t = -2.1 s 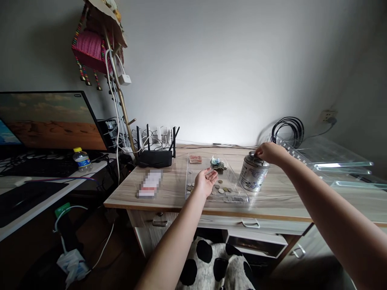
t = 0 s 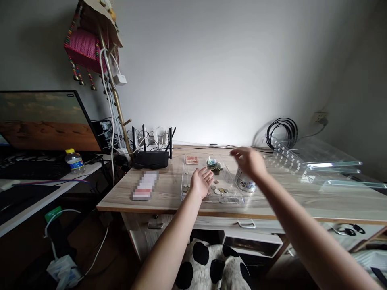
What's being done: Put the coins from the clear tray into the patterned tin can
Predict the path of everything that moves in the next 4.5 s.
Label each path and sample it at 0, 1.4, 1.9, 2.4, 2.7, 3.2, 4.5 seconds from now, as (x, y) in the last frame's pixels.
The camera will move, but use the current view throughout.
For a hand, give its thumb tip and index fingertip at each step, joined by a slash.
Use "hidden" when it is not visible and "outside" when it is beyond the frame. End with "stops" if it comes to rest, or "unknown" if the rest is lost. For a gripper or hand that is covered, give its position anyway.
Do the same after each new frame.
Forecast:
blue and white packet: (212, 162) (212, 162) (208, 154) (209, 156) (210, 164) hidden hidden
left hand: (199, 167)/(208, 166) (193, 160)/(198, 159) (194, 162)/(198, 161) (192, 160)/(197, 160) (192, 159)/(197, 159) (197, 172)/(195, 172) (195, 196)/(195, 194)
right hand: (234, 156)/(230, 155) (209, 167)/(209, 165) (204, 166)/(205, 163) (210, 164)/(211, 162) (209, 160)/(211, 159) (196, 166)/(202, 170) (207, 193)/(204, 195)

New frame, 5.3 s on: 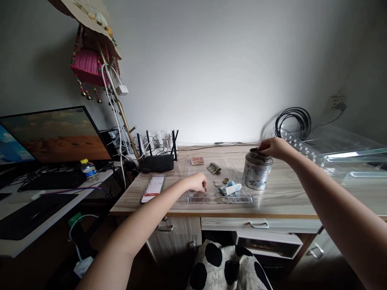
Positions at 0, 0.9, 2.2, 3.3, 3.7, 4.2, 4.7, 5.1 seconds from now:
handful of coins: hidden hidden hidden (186, 182) (187, 182) (195, 181) (202, 179) (202, 180)
left hand: (206, 191)/(207, 189) (262, 152)/(261, 154) (176, 172)/(179, 168) (183, 175)/(185, 172) (184, 175)/(185, 172) (190, 173)/(195, 170) (201, 174)/(201, 171) (201, 172)/(201, 171)
right hand: (261, 151)/(261, 151) (275, 150)/(271, 149) (194, 201)/(193, 198) (206, 201)/(201, 198) (199, 203)/(200, 201) (200, 172)/(200, 173) (247, 151)/(247, 149) (258, 153)/(257, 152)

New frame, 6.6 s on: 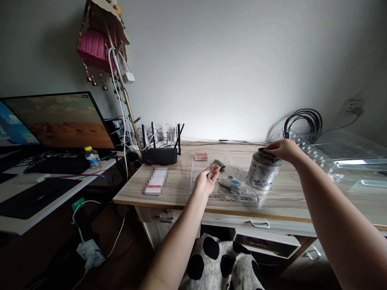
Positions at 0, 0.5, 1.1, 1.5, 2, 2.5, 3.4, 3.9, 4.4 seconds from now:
right hand: (265, 151)/(266, 152) (216, 178)/(212, 176) (273, 152)/(271, 151) (270, 153)/(268, 151) (216, 173)/(213, 174) (272, 153)/(270, 153) (273, 151)/(272, 151) (261, 146)/(257, 143) (220, 175)/(215, 177)

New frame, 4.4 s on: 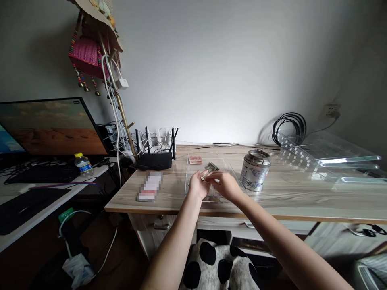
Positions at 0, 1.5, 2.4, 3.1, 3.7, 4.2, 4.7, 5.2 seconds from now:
blue and white packet: (223, 186) (223, 186) hidden (223, 173) stops
handful of coins: hidden hidden (230, 193) (233, 189) (209, 180) (191, 173) (189, 177) (189, 178)
right hand: (213, 177)/(208, 179) (246, 155)/(243, 152) (244, 205)/(237, 202) (241, 202)/(237, 191) (238, 204)/(237, 192) (211, 196)/(205, 189) (212, 198)/(207, 197) (210, 199)/(205, 197)

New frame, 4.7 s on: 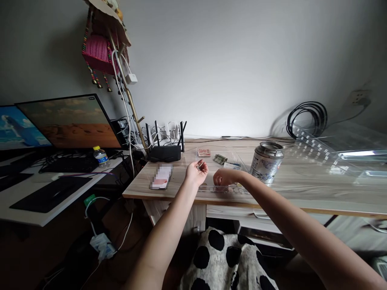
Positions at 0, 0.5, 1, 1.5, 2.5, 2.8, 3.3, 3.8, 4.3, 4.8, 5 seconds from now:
handful of coins: (200, 168) (200, 169) (203, 171) (187, 172) (192, 174) (192, 174) (190, 174) (189, 173) (201, 175) (193, 176) (195, 176)
left hand: (199, 162)/(201, 160) (199, 163)/(200, 161) (199, 165)/(202, 162) (185, 165)/(188, 162) (192, 168)/(193, 165) (186, 166)/(185, 172) (187, 168)/(185, 171) (191, 170)/(191, 170) (199, 169)/(201, 166) (197, 170)/(194, 171) (198, 170)/(195, 171)
right hand: (222, 189)/(217, 188) (219, 189)/(214, 188) (206, 157)/(206, 159) (202, 185)/(200, 184) (202, 164)/(203, 165) (213, 189)/(205, 187) (214, 189)/(212, 187) (209, 190)/(207, 187) (206, 162)/(206, 162) (228, 179)/(228, 177) (223, 180)/(222, 176)

